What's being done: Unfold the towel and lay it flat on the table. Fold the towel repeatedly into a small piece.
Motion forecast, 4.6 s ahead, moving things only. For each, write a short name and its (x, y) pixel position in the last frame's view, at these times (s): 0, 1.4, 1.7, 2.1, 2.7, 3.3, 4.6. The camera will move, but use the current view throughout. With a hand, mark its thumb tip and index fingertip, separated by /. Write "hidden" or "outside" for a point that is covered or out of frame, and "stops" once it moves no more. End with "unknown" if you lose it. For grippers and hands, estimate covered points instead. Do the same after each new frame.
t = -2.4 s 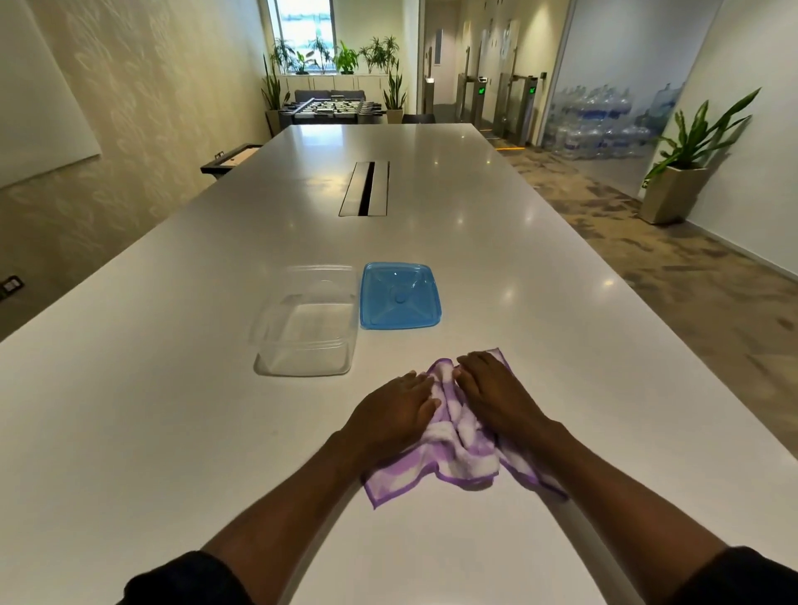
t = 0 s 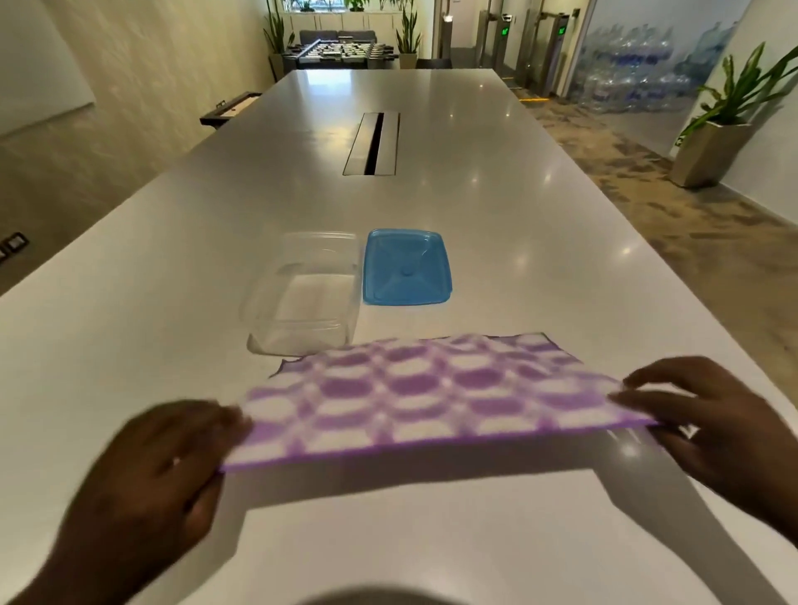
purple and white patterned towel: (424, 393) (419, 436) (420, 435) (420, 435) (421, 438) (422, 440) (429, 397)
left hand: (212, 455)/(241, 415) (319, 426)/(288, 375) (311, 425)/(276, 382) (346, 554)/(329, 484) (243, 567)/(243, 556) (239, 546)/(242, 539) (400, 391)/(403, 370)
right hand: (638, 400)/(607, 395) (500, 377)/(512, 336) (530, 381)/(550, 342) (535, 505)/(533, 457) (588, 501)/(585, 502) (588, 500)/(586, 499) (455, 390)/(456, 355)

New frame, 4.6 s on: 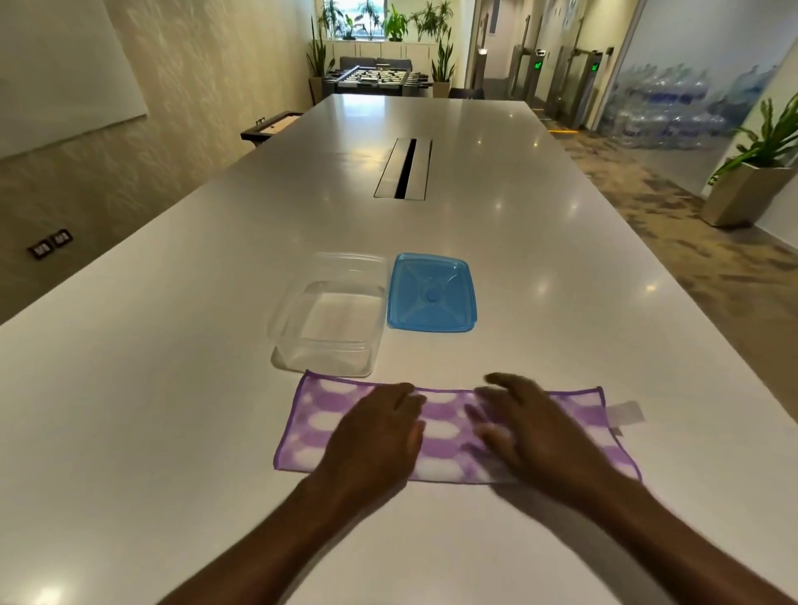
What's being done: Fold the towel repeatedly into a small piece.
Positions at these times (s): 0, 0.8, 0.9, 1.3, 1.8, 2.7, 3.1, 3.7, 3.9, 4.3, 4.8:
purple and white patterned towel: (451, 432) (455, 427) (455, 427) (455, 427) (462, 433) (374, 430) (357, 421) (378, 427) stops
left hand: (421, 422)/(424, 399) (376, 446)/(341, 388) (363, 447)/(322, 389) (348, 430)/(322, 391) (345, 415)/(356, 379) (309, 380)/(314, 361) (329, 396)/(336, 367) (364, 447)/(355, 382) (362, 449)/(340, 381) (374, 425)/(373, 375) (353, 434)/(337, 380)
right hand: (477, 426)/(479, 389) (539, 446)/(552, 392) (550, 444)/(565, 391) (618, 436)/(641, 464) (620, 466)/(641, 480) (279, 418)/(301, 413) (325, 423)/(344, 389) (368, 436)/(389, 386) (394, 434)/(424, 384) (368, 442)/(389, 389) (447, 432)/(473, 435)

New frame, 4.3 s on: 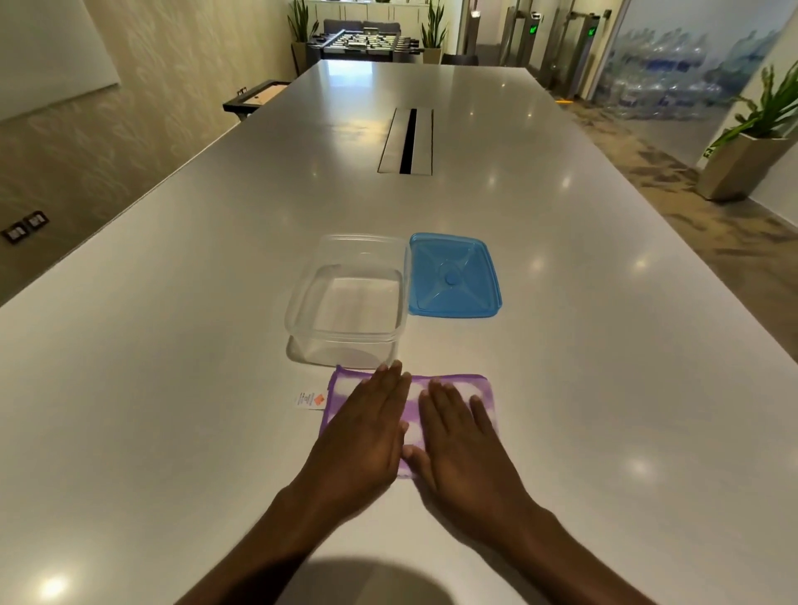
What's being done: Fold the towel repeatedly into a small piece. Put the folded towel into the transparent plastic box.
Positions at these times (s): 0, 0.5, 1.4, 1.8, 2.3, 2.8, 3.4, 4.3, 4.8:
purple and white patterned towel: (410, 422) (410, 422) (373, 403) (353, 413) (360, 385) (375, 414) (366, 412) (360, 364) (361, 255)
left hand: (410, 422)/(405, 368) (390, 433)/(364, 373) (385, 433)/(362, 373) (344, 438)/(327, 373) (401, 437)/(401, 377) (391, 448)/(376, 373) (382, 459)/(352, 378) (366, 375)/(313, 324) (355, 252)/(327, 226)
right hand: (406, 441)/(422, 383) (487, 427)/(511, 427) (346, 436)/(352, 375) (317, 474)/(357, 382) (301, 506)/(335, 405) (382, 456)/(378, 449) (371, 459)/(401, 380) (373, 350)/(389, 324) (377, 253)/(384, 256)

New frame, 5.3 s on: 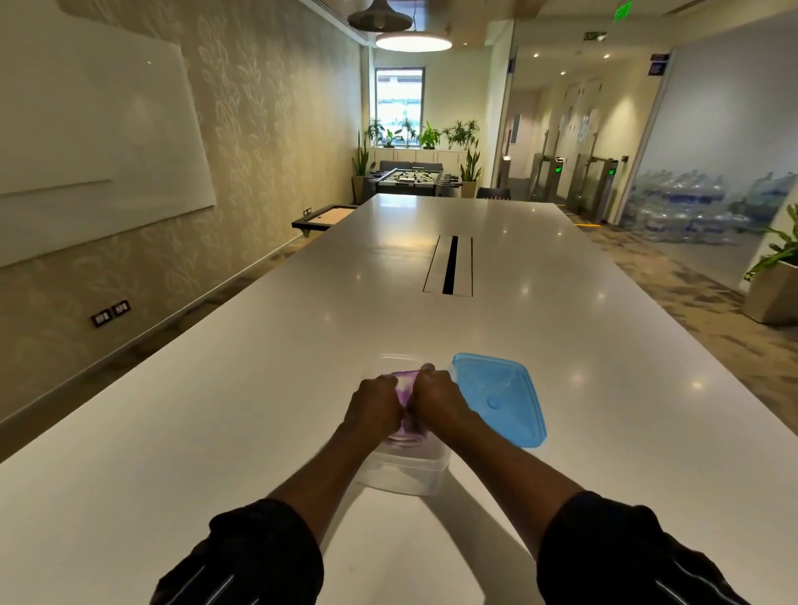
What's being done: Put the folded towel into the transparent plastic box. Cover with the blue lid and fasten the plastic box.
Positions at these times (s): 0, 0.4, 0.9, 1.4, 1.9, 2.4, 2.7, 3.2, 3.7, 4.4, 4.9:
purple and white patterned towel: (405, 402) (403, 431) (405, 433) (408, 430) (398, 417) stops
blue plastic lid: (496, 399) (496, 399) (496, 399) (496, 399) (496, 399) (493, 398) (493, 399) (500, 414) (505, 444) (507, 453) (520, 414)
left hand: (398, 407)/(397, 393) (393, 403)/(394, 409) (400, 410)/(400, 405) (403, 402)/(400, 394) (479, 389)/(482, 342) (510, 438)/(489, 399) (519, 449)/(482, 413) (509, 466)/(492, 438) (526, 516)/(508, 485) (532, 537)/(531, 529) (533, 470)/(529, 469)
right hand: (409, 405)/(420, 382) (400, 423)/(410, 407) (400, 415)/(409, 404) (416, 399)/(421, 399) (522, 369)/(524, 360) (532, 416)/(538, 400) (522, 434)/(524, 419) (530, 470)/(530, 454) (541, 510)/(537, 497) (545, 509)/(555, 472) (577, 463)/(550, 468)

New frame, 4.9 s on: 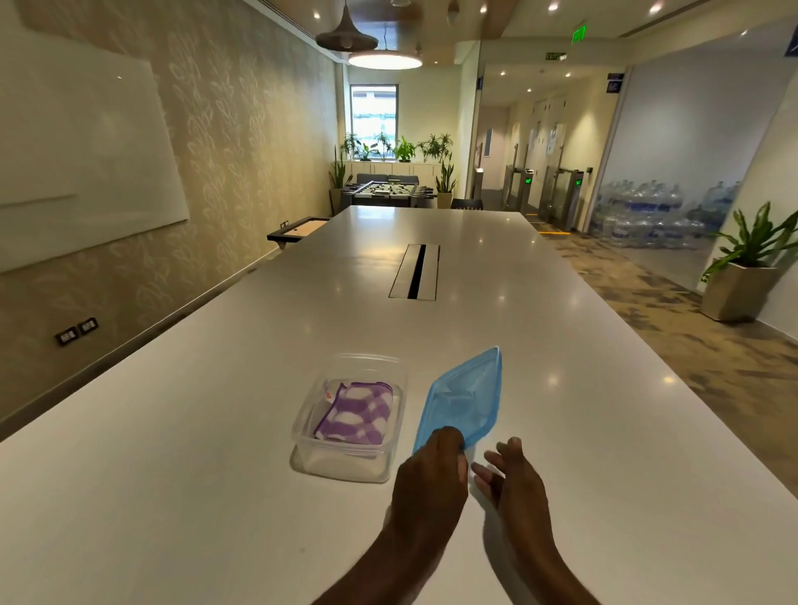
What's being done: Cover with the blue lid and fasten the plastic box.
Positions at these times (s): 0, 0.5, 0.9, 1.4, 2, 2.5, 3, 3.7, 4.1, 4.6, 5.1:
blue plastic lid: (461, 402) (396, 367) (359, 371) (348, 386) (347, 393) (347, 396) stops
left hand: (466, 449)/(463, 448) (391, 410)/(340, 374) (299, 404)/(302, 403) (296, 420)/(290, 415) (293, 409)/(289, 411) (294, 414)/(298, 388) (323, 352)/(308, 386) (336, 342)/(322, 363) (338, 342)/(329, 364) (331, 331)/(323, 363) (334, 342)/(323, 366)
right hand: (506, 441)/(486, 449) (424, 418)/(415, 437) (398, 403)/(394, 423) (392, 412)/(389, 429) (389, 407)/(400, 408) (389, 414)/(379, 412) (389, 416)/(378, 409) (390, 413)/(379, 404) (391, 410)/(381, 411) (401, 340)/(397, 363) (397, 347)/(396, 372)

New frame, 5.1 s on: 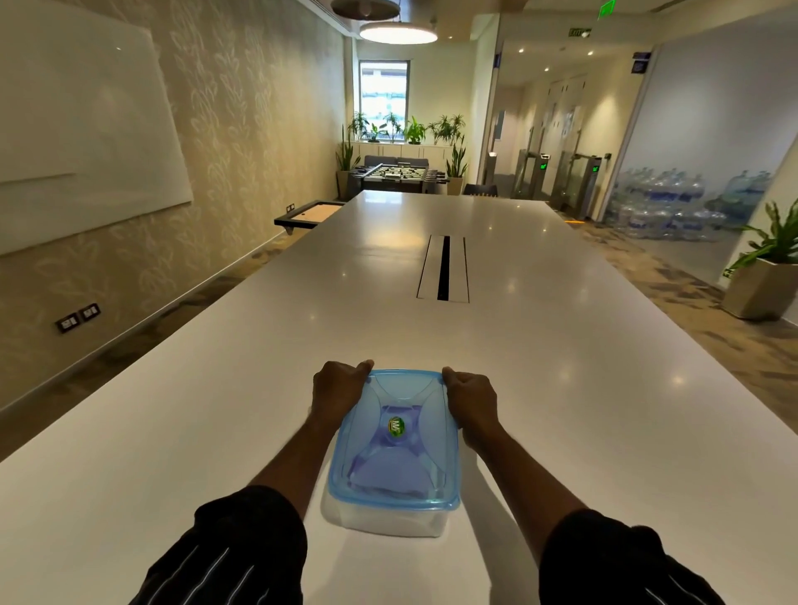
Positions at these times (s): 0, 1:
right hand: (446, 369)/(444, 399) (453, 370)/(459, 385)

